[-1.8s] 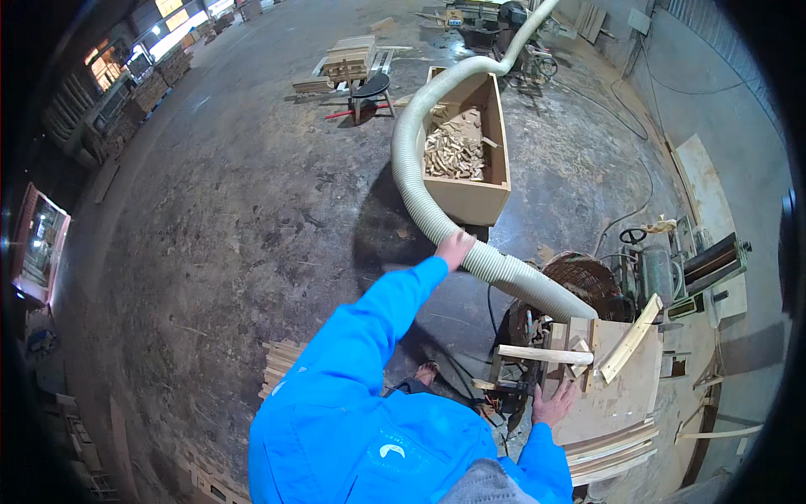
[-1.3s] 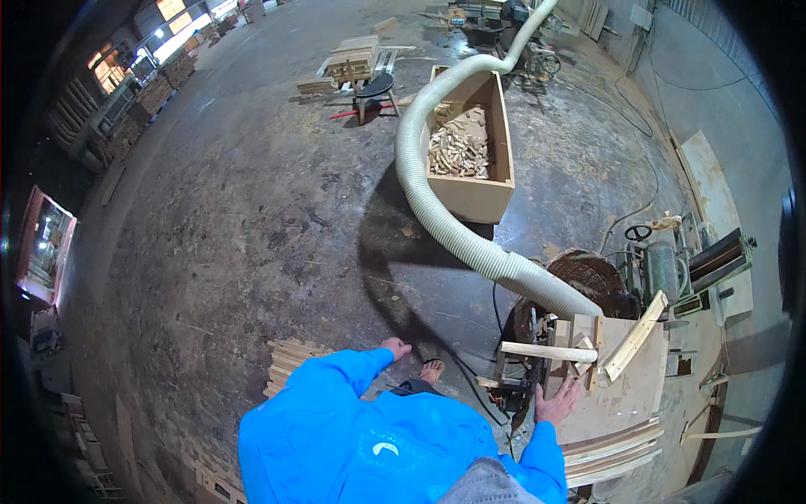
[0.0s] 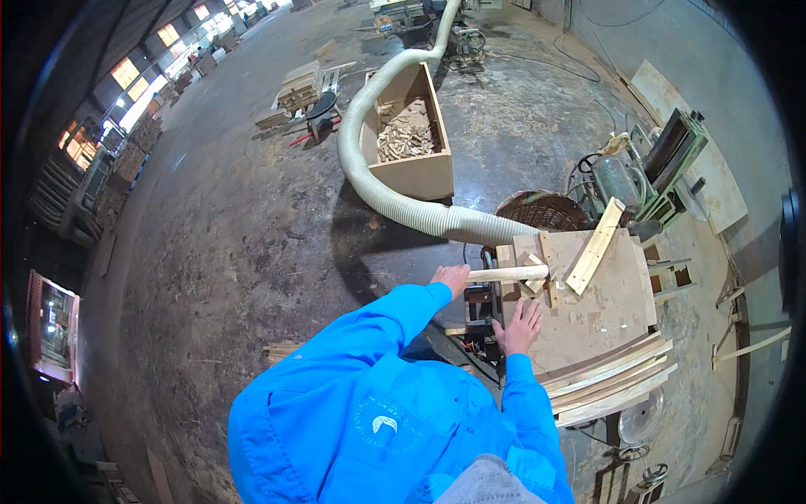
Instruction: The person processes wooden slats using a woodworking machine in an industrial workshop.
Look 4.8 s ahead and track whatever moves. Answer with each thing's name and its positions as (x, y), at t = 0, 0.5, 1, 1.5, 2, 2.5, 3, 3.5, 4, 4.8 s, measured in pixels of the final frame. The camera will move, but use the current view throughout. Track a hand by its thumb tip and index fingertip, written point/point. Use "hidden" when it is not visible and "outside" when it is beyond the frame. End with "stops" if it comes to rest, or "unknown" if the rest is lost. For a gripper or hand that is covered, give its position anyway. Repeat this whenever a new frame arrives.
curved pale wooden slat: (617, 399) (617, 399) (617, 399) (617, 399) (617, 399) (617, 399) (617, 399) (620, 399) (612, 407) (588, 287)
left hand: (468, 283)/(464, 275) (466, 278)/(462, 273) (465, 283)/(462, 275) (467, 290)/(468, 273) (371, 344)/(371, 334) (386, 300)/(383, 295) (399, 306)/(397, 301) (405, 301)/(403, 297) (407, 299)/(409, 295) (491, 284)/(480, 276)

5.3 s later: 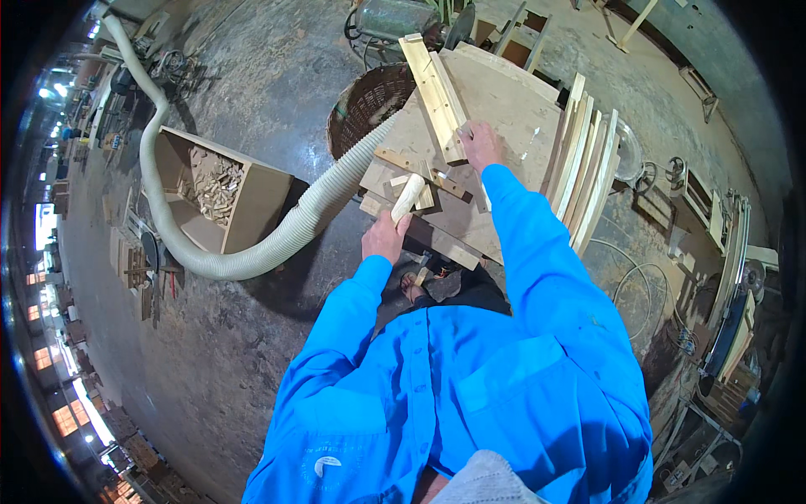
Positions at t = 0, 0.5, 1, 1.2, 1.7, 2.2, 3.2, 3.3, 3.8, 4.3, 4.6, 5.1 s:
sliding wooden saw table jig with handle: (472, 151) (473, 145) (482, 131) (479, 131) (481, 132) (485, 131) (473, 140) (479, 135) (485, 129) (468, 145) (474, 143) (480, 127)
curved pale wooden slat: (465, 126) (466, 118) (473, 109) (471, 109) (476, 108) (484, 107) (465, 103) (470, 99) (476, 102) (458, 112) (459, 100) (460, 84)
left hand: (407, 216)/(389, 223) (411, 209)/(391, 215) (418, 191)/(397, 191) (416, 192)/(395, 193) (420, 190)/(400, 194) (422, 188)/(403, 191) (413, 204)/(393, 211) (418, 197)/(397, 204) (420, 190)/(399, 196) (407, 213)/(387, 213) (411, 212)/(392, 216) (417, 192)/(398, 199)
right hand: (458, 131)/(464, 130) (461, 124)/(468, 123) (466, 108)/(474, 108) (463, 112)/(470, 109) (467, 110)/(474, 104) (478, 106)/(484, 99) (463, 100)/(463, 97) (469, 95)/(468, 93) (481, 89)/(480, 88) (458, 113)/(461, 111) (458, 98)/(458, 95) (461, 81)/(460, 80)

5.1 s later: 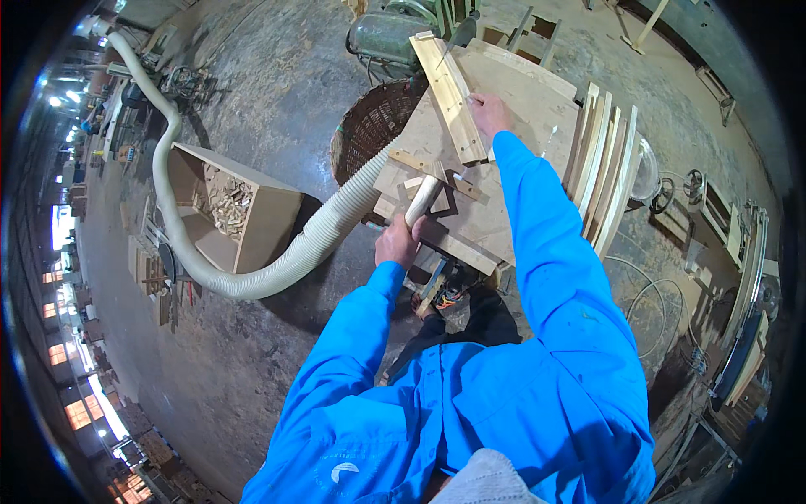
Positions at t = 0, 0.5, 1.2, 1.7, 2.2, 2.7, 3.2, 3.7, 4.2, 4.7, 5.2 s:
sliding wooden saw table jig with handle: (489, 151) (479, 164) (479, 168) (492, 151) (480, 169) (477, 174) (489, 153) (489, 155) (471, 178) (475, 174) (484, 153)
curved pale wooden slat: (470, 101) (471, 115) (463, 109) (469, 95) (464, 111) (453, 101) (458, 84) (460, 91) (454, 106) (448, 88) (451, 73)
left hand: (423, 221)/(404, 227) (416, 233)/(397, 236) (417, 242)/(399, 248) (421, 223)/(403, 229) (413, 240)/(395, 245) (413, 247)/(394, 250) (423, 227)/(403, 234) (419, 225)/(400, 225) (411, 249)/(392, 252) (413, 249)/(396, 255) (421, 229)/(402, 236)
right hand: (470, 99)/(469, 97) (469, 128)/(476, 122) (460, 109)/(464, 107) (469, 93)/(468, 95) (468, 126)/(473, 122) (456, 110)/(456, 108) (464, 93)/(463, 92) (464, 104)/(475, 98) (459, 124)/(466, 121) (452, 98)/(454, 100) (455, 84)/(458, 86)

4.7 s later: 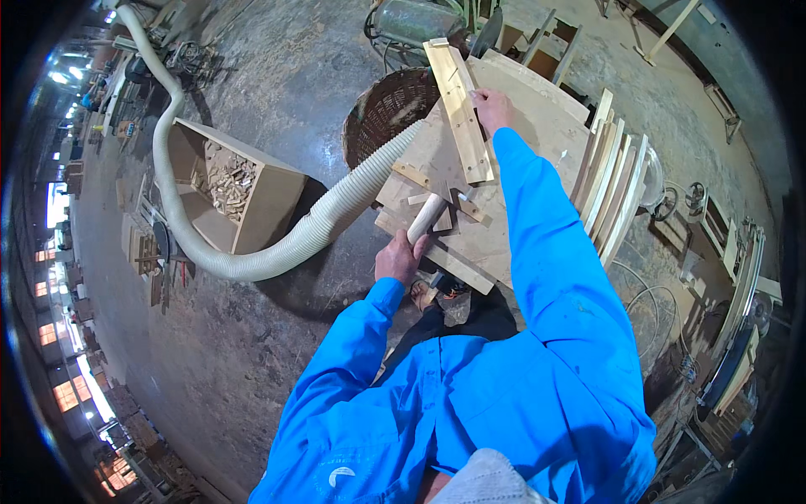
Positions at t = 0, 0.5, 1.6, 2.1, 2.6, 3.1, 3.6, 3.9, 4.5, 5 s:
sliding wooden saw table jig with handle: (496, 169) (503, 151) (493, 174) (493, 172) (502, 157) (506, 150) (496, 161) (498, 161) (502, 172) (502, 172)
curved pale wooden slat: (469, 81) (472, 67) (476, 94) (462, 77) (467, 62) (484, 59) (523, 151) (471, 178) (357, 289) (273, 282)
left hand: (424, 238)/(405, 243) (432, 219)/(412, 225) (425, 243)/(406, 248) (421, 246)/(402, 251) (430, 228)/(410, 235) (440, 213)/(420, 220) (445, 221)/(427, 227) (442, 217)/(427, 217) (353, 291)/(364, 286) (266, 289)/(275, 281)
right hand: (471, 91)/(473, 93) (475, 77)/(478, 80) (480, 105)/(486, 107) (466, 85)/(471, 89) (469, 71)/(474, 75) (479, 66)/(490, 71) (523, 156)/(522, 156) (473, 198)/(476, 192) (382, 264)/(379, 243) (392, 259)/(397, 236)

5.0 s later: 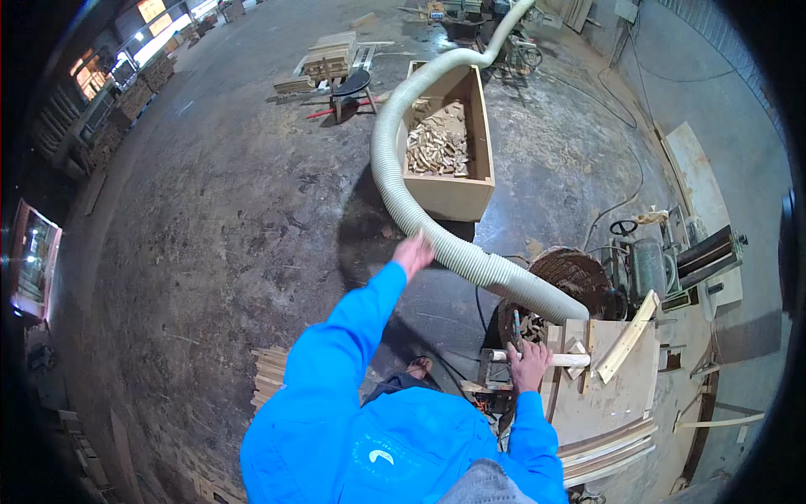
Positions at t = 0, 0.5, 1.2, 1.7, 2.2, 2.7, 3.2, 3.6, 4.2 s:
curved pale wooden slat: (611, 465) (611, 465) (611, 465) (599, 459) (599, 451) (605, 454) (598, 375) (595, 360) (594, 358)
left hand: (410, 235)/(418, 240) (416, 345)/(405, 336) (427, 295)/(424, 294) (509, 335)/(507, 323) (504, 345)/(506, 330) (519, 346)/(510, 334) (521, 352)/(511, 340) (529, 354)/(518, 342) (536, 359)/(524, 346)
right hand: (508, 346)/(522, 339) (506, 352)/(523, 338) (531, 403)/(547, 397) (573, 469)/(574, 476) (574, 463)/(570, 469) (577, 471)/(572, 474) (576, 415)/(574, 419) (589, 388)/(591, 392) (600, 365)/(601, 367)

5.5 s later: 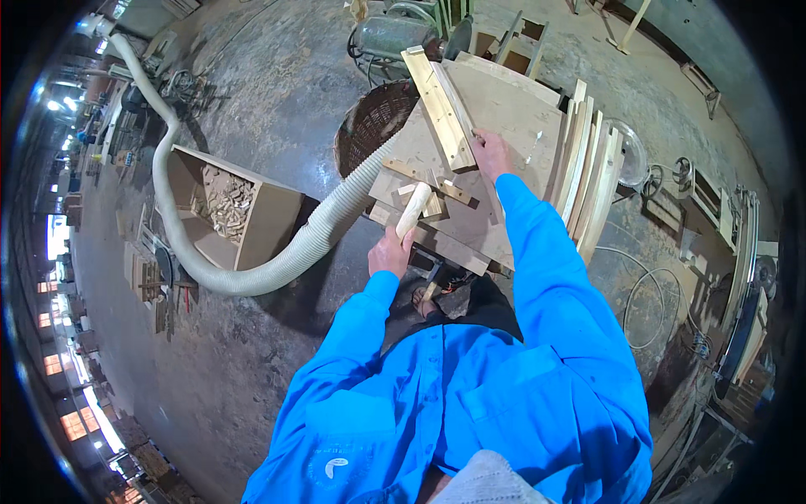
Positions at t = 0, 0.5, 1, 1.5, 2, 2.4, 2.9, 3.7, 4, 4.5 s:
sliding wooden saw table jig with handle: (479, 159) (475, 159) (479, 143) (479, 149) (474, 159) (478, 156) (488, 140) (474, 161) (472, 160) (475, 144)
curved pale wooden slat: (471, 134) (463, 128) (466, 115) (473, 121) (460, 123) (464, 118) (475, 109) (453, 113) (455, 105) (456, 89)
left hand: (411, 232)/(395, 238) (412, 233)/(394, 240) (415, 216)/(396, 223) (413, 224)/(396, 231) (410, 236)/(393, 243) (415, 231)/(397, 238) (422, 215)/(403, 220) (409, 239)/(392, 244) (413, 238)/(395, 242) (419, 218)/(400, 224)
right hand: (473, 139)/(474, 134) (467, 125)/(464, 120) (467, 111)/(464, 107) (479, 124)/(480, 123) (461, 125)/(464, 122) (463, 115)/(465, 113) (477, 98)/(477, 96) (458, 116)/(458, 115) (458, 114)/(460, 112) (462, 99)/(464, 97)

